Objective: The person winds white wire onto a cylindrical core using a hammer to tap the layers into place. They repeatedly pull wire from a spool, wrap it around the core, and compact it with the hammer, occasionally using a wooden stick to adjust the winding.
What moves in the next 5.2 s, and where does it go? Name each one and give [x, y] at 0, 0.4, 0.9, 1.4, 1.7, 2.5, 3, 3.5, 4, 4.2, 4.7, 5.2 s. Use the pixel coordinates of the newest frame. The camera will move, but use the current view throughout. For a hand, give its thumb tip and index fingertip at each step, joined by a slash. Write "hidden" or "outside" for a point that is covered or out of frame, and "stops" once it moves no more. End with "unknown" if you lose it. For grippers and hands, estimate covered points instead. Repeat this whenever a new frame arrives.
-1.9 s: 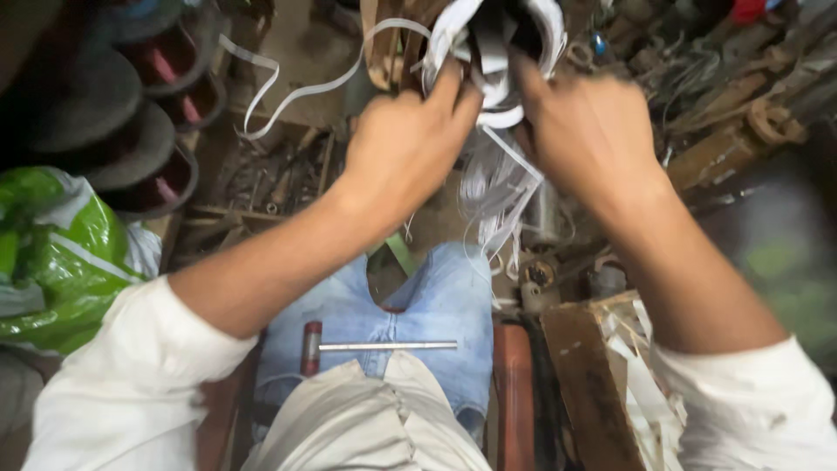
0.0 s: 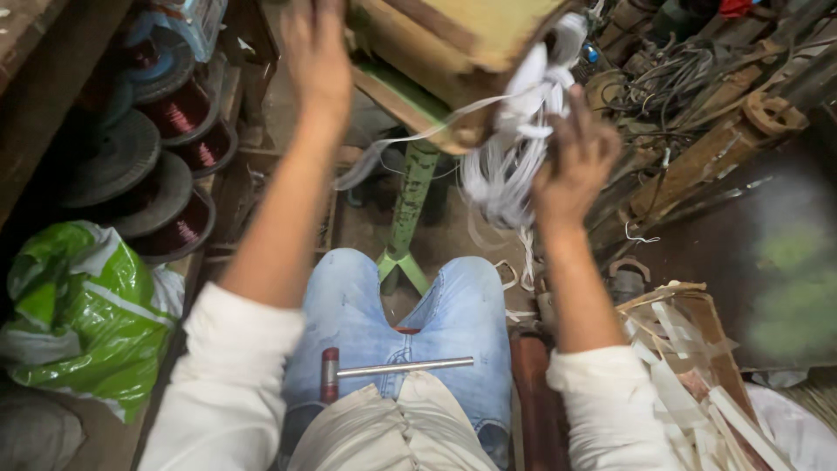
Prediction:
motor stator with white wire windings: [451, 52] [435, 66] [500, 60] [494, 65] [496, 74] [494, 83] [492, 64] [484, 72] [484, 72] [490, 62] [471, 69] [464, 67]
white insulation paper strip: [475, 89] [475, 89] [475, 89] [475, 89] [475, 89] [512, 92] [501, 83] [492, 81] [481, 82] stops
right hand: [555, 142]/[550, 109] [716, 81]/[714, 69] [470, 141]/[481, 63] [495, 150]/[490, 117] [504, 144]/[497, 116] [498, 156]/[499, 115] [469, 151]/[486, 112] [486, 131]/[492, 113] [494, 143]/[488, 120] [485, 148]/[484, 115] [595, 201]/[600, 191] [559, 141]/[582, 92]

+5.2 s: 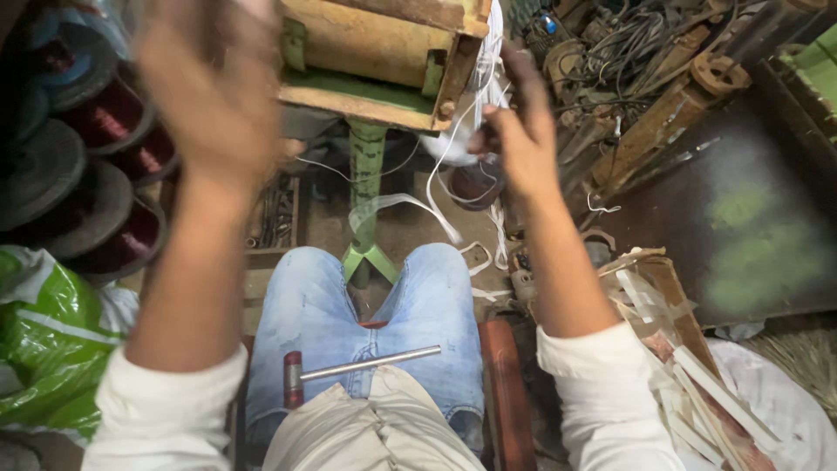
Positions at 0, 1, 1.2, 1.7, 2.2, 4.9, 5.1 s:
motor stator with white wire windings: [377, 47] [361, 44] [363, 55] stops
white insulation paper strip: [398, 62] [398, 62] [376, 66] [378, 67] [375, 60] hidden hidden
right hand: [493, 120]/[512, 65] [390, 113]/[387, 89] [392, 113]/[377, 99] [400, 126]/[388, 94] [410, 119]/[387, 83] [463, 325]/[461, 315] [460, 327]/[456, 320]

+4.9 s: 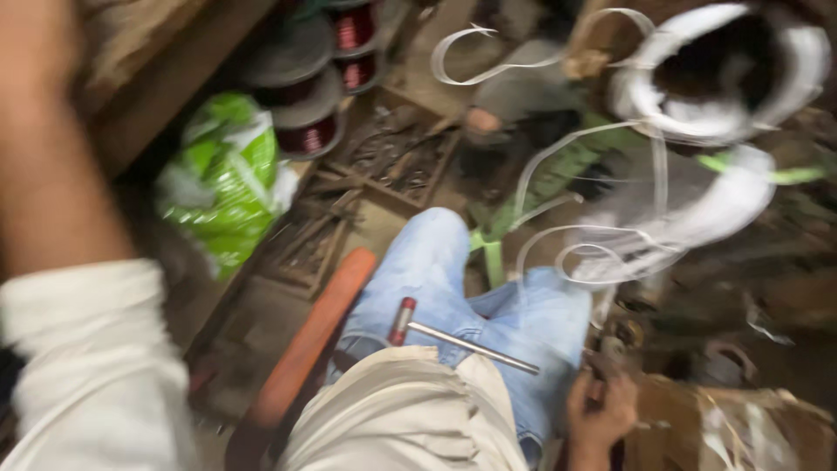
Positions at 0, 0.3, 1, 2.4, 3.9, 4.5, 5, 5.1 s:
thin wooden stick: hidden hidden [752, 259] [635, 111] [776, 165] [733, 122] stops
thin wooden stick: hidden hidden [540, 134] hidden [642, 108] [648, 112] stops
left hand: [68, 60]/[63, 47] [212, 81]/[208, 64] [521, 156]/[514, 139] outside [699, 164]/[713, 102] [680, 159]/[701, 103] [685, 162]/[717, 90] [681, 159]/[718, 89]
right hand: [588, 365]/[592, 356] [596, 368]/[598, 359] outside [622, 153]/[638, 163] [772, 187]/[782, 186] [743, 171]/[725, 156] [718, 176]/[718, 158] [702, 165]/[715, 143]

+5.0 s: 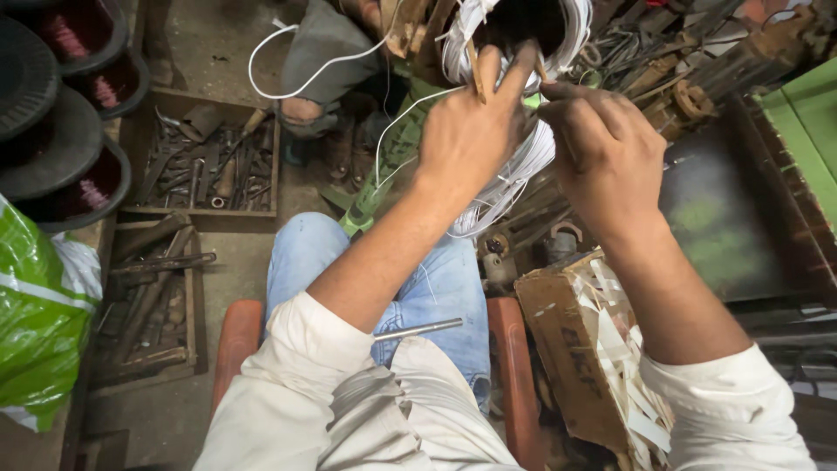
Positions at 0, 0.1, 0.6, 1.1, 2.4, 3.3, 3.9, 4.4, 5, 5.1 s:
red-headed hammer with steel handle: [396, 334] [396, 334] [396, 334] [396, 334] [429, 286] [607, 184] [553, 109] [580, 141] [569, 243] [533, 233]
left hand: [518, 111]/[526, 44] [514, 109]/[526, 42] [503, 95]/[517, 47] [499, 99]/[506, 69] [506, 113]/[519, 61] [506, 113]/[508, 59] [505, 120]/[500, 67] [505, 122]/[503, 70] [505, 117]/[512, 57] [501, 118]/[515, 58]
right hand: [557, 123]/[555, 109] [546, 119]/[551, 98] [547, 103]/[538, 80] [553, 131]/[553, 119] [470, 300]/[474, 284] [574, 152]/[572, 137] [562, 159]/[564, 140] [564, 140]/[565, 136] [559, 190]/[569, 184] [553, 184]/[558, 178]

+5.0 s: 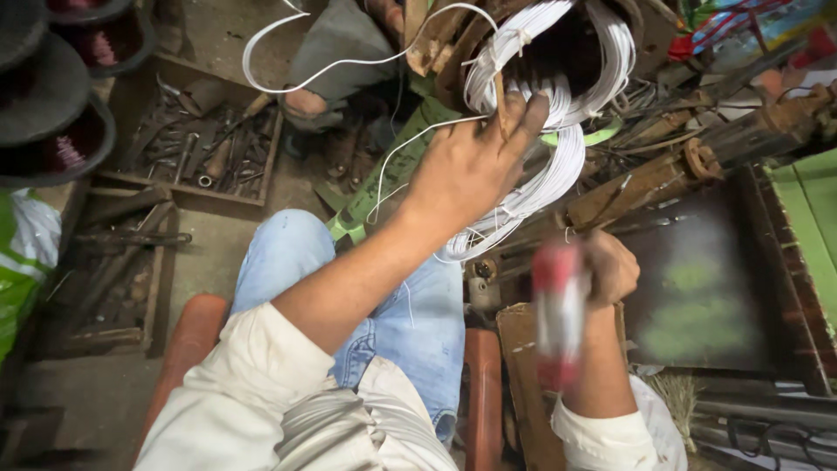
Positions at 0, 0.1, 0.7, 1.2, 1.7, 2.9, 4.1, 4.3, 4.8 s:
red-headed hammer with steel handle: [565, 301] [529, 284] [551, 270] [543, 296] [534, 196] [563, 157] [729, 331] [744, 384] [661, 445]
left hand: [516, 152]/[536, 92] [513, 152]/[538, 93] [505, 154]/[545, 123] [514, 156]/[554, 116] [517, 160]/[553, 124] [498, 165]/[546, 136] [507, 159]/[528, 99] [529, 203]/[551, 144] [540, 325]/[556, 274]
right hand: [562, 240]/[573, 234] [556, 231]/[562, 225] [574, 210]/[587, 205] [564, 240]/[576, 229] [564, 218]/[577, 203] [568, 178]/[590, 181] [646, 320]/[636, 289] [631, 325]/[619, 290] [596, 452]/[622, 396]

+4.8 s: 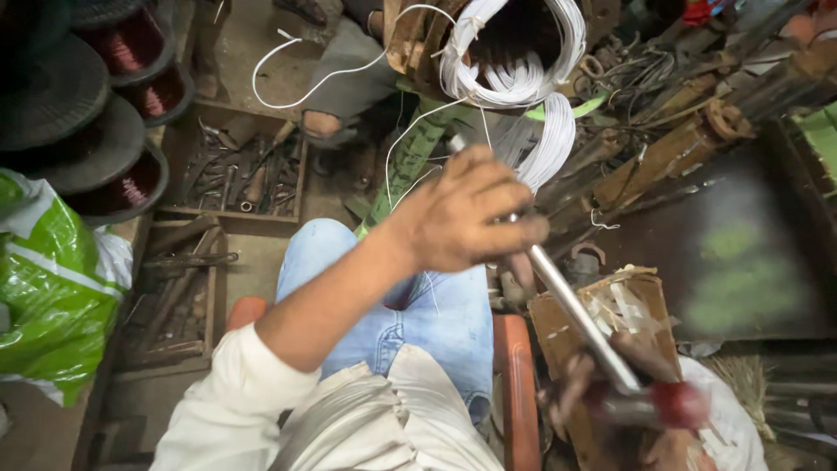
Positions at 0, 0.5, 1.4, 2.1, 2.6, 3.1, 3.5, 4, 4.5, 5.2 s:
red-headed hammer with steel handle: [588, 330] [517, 226] [504, 217] [509, 214] [506, 212] [504, 208] [498, 179] [557, 218] [662, 318] [573, 101]
left hand: [531, 279]/[540, 230] [466, 78]/outside [469, 96]/outside [465, 93]/outside [469, 92]/[414, 2] [468, 86]/[416, 6] [467, 79]/outside [469, 105]/outside [510, 294]/[516, 262] [455, 177]/[446, 161]
right hand: [594, 390]/[615, 337] [524, 287]/[551, 259] [507, 280]/[529, 252] [509, 279]/[534, 248] [508, 276]/[533, 249] [503, 273]/[528, 243] [499, 245]/[521, 219] [569, 279]/[617, 273] [576, 296]/[571, 274] [546, 196]/[578, 148]

